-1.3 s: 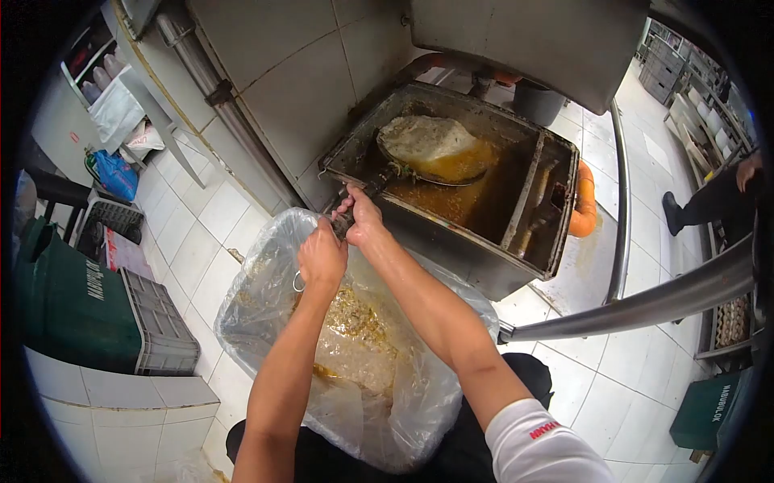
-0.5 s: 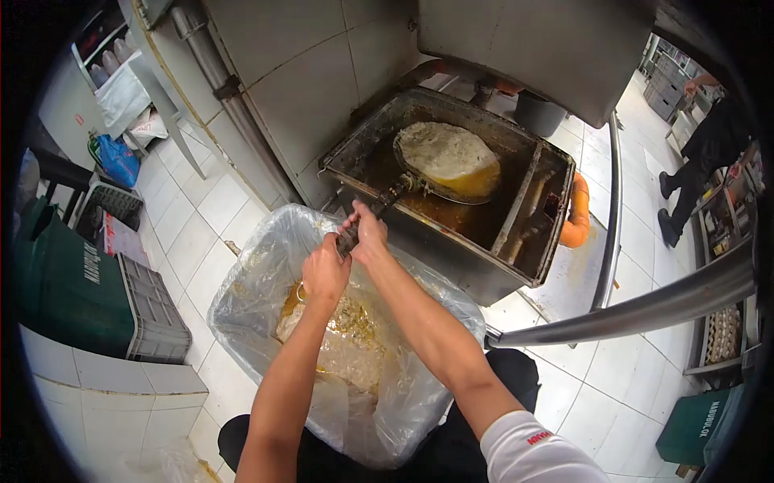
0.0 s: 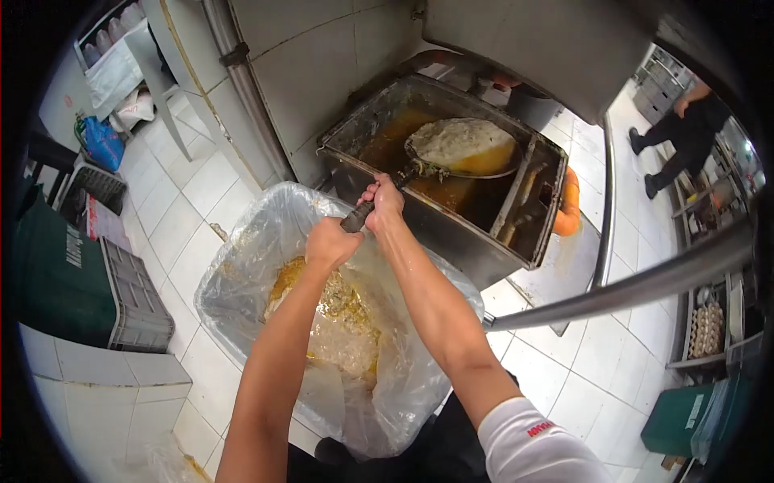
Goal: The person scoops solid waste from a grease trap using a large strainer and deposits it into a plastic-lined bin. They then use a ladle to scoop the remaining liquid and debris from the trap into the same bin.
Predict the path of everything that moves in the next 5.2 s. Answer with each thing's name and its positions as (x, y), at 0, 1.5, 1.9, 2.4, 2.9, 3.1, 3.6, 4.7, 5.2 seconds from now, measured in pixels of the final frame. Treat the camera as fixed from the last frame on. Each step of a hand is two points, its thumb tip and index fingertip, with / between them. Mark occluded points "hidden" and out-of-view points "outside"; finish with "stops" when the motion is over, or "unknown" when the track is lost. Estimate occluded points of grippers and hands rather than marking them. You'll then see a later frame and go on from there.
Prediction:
large long-handled metal strainer: (447, 155) (384, 210) (415, 281) (405, 410) (355, 429) (351, 425) (334, 421) (344, 371) (361, 344)
left hand: (356, 236)/(344, 230) (345, 348)/(325, 342) (386, 419)/(364, 415) outside outside outside (442, 481)/outside (421, 479)/(386, 459) (258, 377)/(243, 366)
right hand: (377, 170)/(375, 177) (351, 253)/(352, 259) (369, 325)/(382, 330) (386, 446)/(383, 451) (367, 470)/(377, 469) (371, 459)/(381, 458) (377, 448)/(383, 452) (440, 437)/(444, 426) (473, 425)/(476, 417)

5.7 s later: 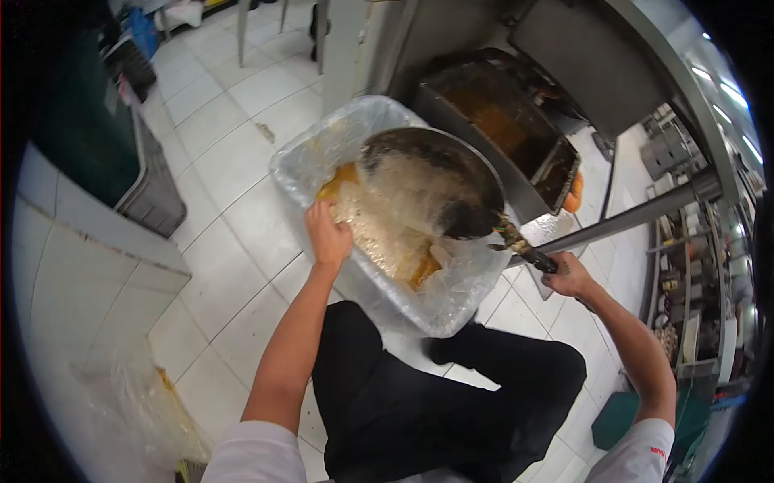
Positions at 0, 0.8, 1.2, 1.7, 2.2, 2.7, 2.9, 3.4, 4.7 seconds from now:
large long-handled metal strainer: (450, 197) (453, 190) (470, 177) (483, 178) (484, 180) (484, 170) (515, 133) (553, 114) (530, 139)
left hand: (337, 222)/(333, 204) (337, 222)/(333, 203) (333, 208)/(329, 191) stops
right hand: (545, 280)/(545, 271) (541, 274)/(539, 262) (545, 278)/(544, 276) (547, 283)/(547, 284) (542, 283)/(543, 286) (542, 278)/(543, 278) (550, 239)/(553, 243) (542, 160)/(540, 166) (550, 176)/(552, 176)

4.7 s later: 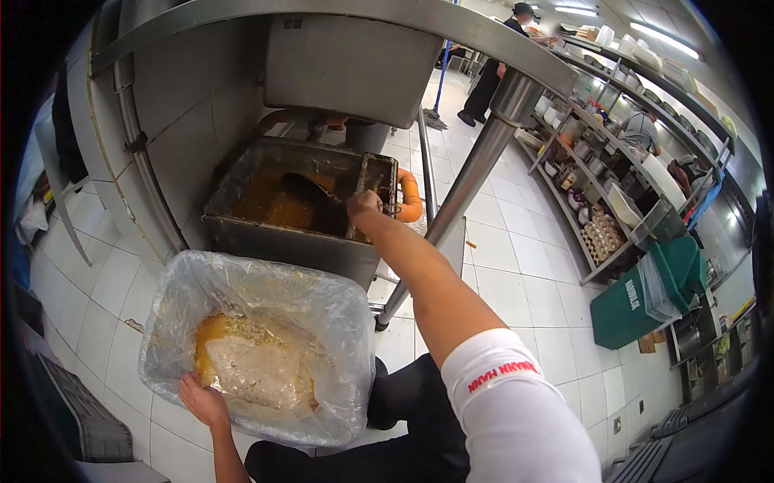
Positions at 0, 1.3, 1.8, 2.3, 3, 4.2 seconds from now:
large long-handled metal strainer: (319, 196) (319, 190) (318, 191) (319, 188) (323, 193) (337, 194)
right hand: (362, 215)/(364, 212) (354, 219)/(356, 213) (352, 224)/(351, 215) (347, 228)/(348, 219) (354, 225)/(353, 217) (366, 220)/(362, 208)

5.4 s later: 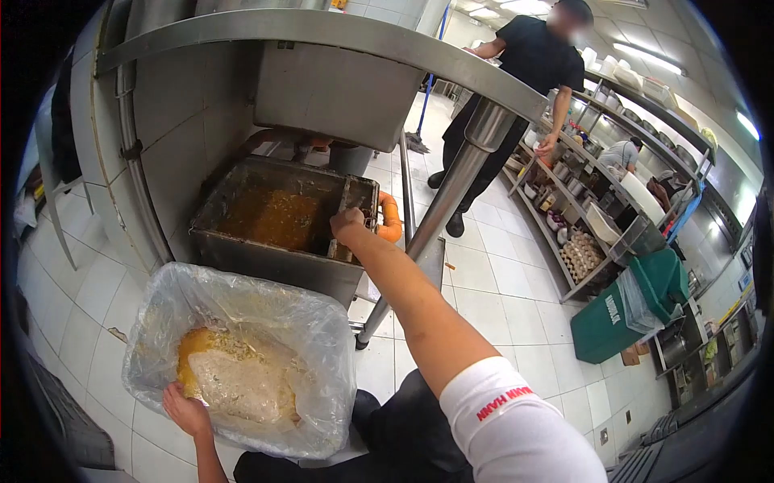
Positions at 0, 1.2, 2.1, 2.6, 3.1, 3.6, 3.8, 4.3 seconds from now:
large long-handled metal strainer: (327, 225) (310, 229) (298, 238) (291, 238) (283, 238) (288, 237) stops
right hand: (340, 229)/(340, 227) (325, 228)/(322, 218) (321, 231)/(320, 226) (308, 235)/(307, 229) (300, 236)/(299, 228) (308, 232)/(307, 225) (317, 229)/(315, 225) (321, 231)/(317, 228)

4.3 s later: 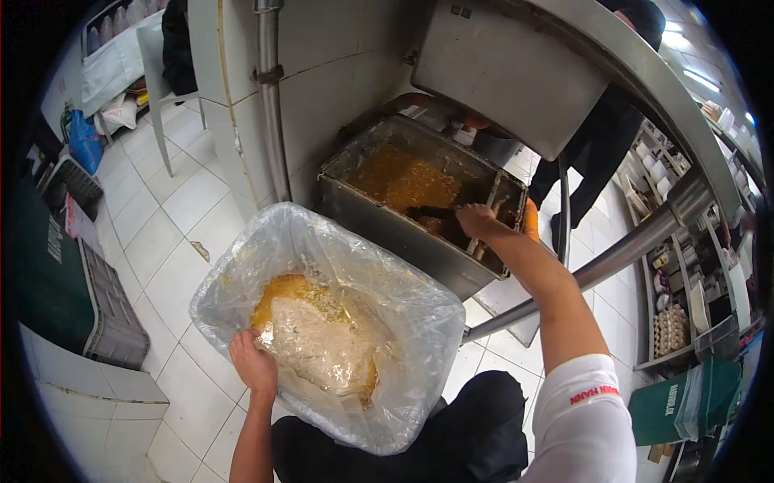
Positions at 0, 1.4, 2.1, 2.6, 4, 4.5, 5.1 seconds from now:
large long-handled metal strainer: (435, 217) (421, 215) (424, 215) (425, 219) (426, 219) (414, 212) (398, 207)
left hand: (256, 350)/(256, 337) (258, 351)/(257, 339) (256, 351)/(256, 340) (256, 348)/(256, 340) (403, 306)/(405, 285) (398, 319)/(398, 300) (450, 220)/(441, 213)
right hand: (467, 222)/(463, 217) (438, 211)/(438, 206) (438, 223)/(444, 217) (440, 226)/(442, 219) (436, 217)/(436, 214) (409, 197)/(414, 200) (389, 196)/(390, 199)

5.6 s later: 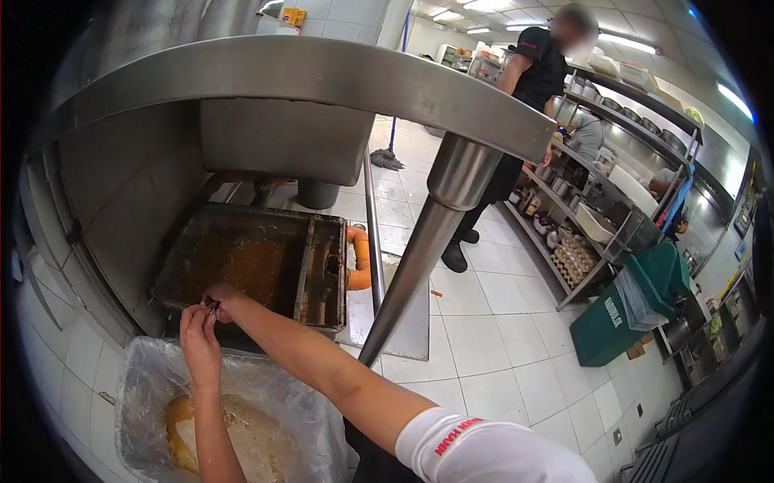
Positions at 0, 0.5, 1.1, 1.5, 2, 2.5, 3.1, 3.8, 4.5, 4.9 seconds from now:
large long-handled metal strainer: (212, 305) (213, 302) (215, 298) (220, 292) (219, 287) (229, 292) (225, 293) (216, 290) stops
left hand: (207, 316)/(206, 309) (224, 291)/(217, 290) (239, 281)/(234, 280) (234, 282)/(223, 284) (246, 272)/(236, 271) (249, 302)/(246, 300) (258, 312)/(256, 314) (257, 320)/(247, 311) (257, 338)/(245, 322) (268, 350)/(256, 333)
right hand: (200, 297)/(205, 297) (182, 331)/(179, 335) (194, 332)/(192, 337) (211, 323)/(209, 327) (223, 300)/(221, 304) (225, 284)/(223, 288) (222, 285)/(225, 285) (220, 289)/(224, 289) (217, 297)/(222, 295) (221, 303)/(227, 301)

